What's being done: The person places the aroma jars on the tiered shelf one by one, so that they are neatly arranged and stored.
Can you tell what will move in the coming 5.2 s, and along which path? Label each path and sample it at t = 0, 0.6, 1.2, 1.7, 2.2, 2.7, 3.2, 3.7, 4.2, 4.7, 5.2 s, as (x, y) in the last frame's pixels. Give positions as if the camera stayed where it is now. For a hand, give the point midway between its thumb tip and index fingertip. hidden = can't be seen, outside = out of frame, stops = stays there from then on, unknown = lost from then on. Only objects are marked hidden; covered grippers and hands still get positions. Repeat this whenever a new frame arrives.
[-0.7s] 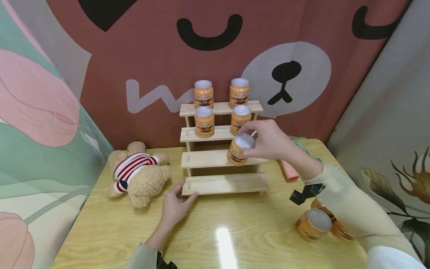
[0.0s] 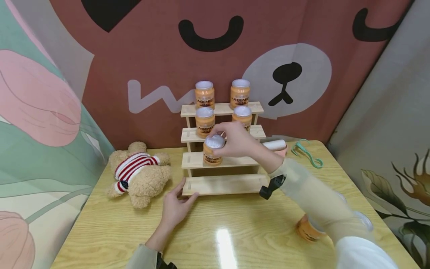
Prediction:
right hand: (213, 146) (207, 144) (209, 145) (213, 141) (244, 130) (280, 131) (308, 146) (320, 163) (324, 184) (328, 198) (329, 197)

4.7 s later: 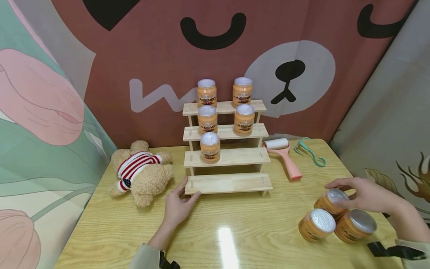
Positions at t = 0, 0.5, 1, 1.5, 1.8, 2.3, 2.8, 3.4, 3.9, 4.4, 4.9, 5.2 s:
orange aroma jar with silver lid: (332, 203) (332, 201) (316, 177) (304, 169) (295, 162) (280, 153) (265, 147) (251, 145) (250, 145) stops
right hand: (332, 197) (332, 196) (319, 174) (307, 165) (296, 159) (282, 149) (267, 143) (253, 141) (251, 141) (250, 140) (250, 141) (256, 139)

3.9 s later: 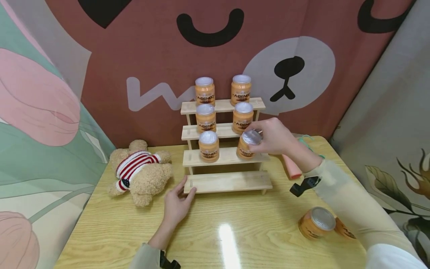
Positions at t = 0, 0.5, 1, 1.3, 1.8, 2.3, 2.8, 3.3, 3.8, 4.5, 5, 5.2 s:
orange aroma jar with silver lid: (317, 223) (317, 223) (317, 223) (317, 223) (317, 223) (317, 223) (317, 223) (317, 223) (316, 223) (299, 194) (281, 180) (268, 177)
right hand: (250, 139) (249, 139) (249, 139) (255, 137) (284, 145) (303, 172) (310, 198) (314, 213) (315, 222) (300, 190) (283, 176) (271, 174)

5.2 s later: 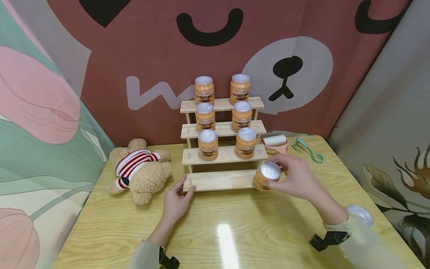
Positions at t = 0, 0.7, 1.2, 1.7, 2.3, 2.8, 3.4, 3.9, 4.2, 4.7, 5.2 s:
orange aroma jar with silver lid: (267, 176) (227, 174) (215, 173) (210, 173) stops
orange aroma jar with silver lid: (357, 218) (357, 218) (357, 218) (357, 218) (357, 218) (357, 218) (357, 218) (357, 218) (357, 218) (357, 218) (348, 220)
right hand: (269, 172) (228, 171) (214, 171) (207, 171) (207, 170) (223, 160) (277, 148) (306, 153) (324, 161) (338, 188) (345, 214)

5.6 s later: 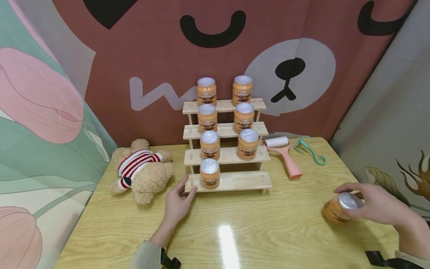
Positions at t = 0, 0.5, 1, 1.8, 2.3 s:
orange aroma jar with silver lid: (342, 208) (322, 184) (298, 172) (270, 170) (257, 170)
right hand: (339, 204) (323, 178) (301, 166) (272, 163) (259, 165)

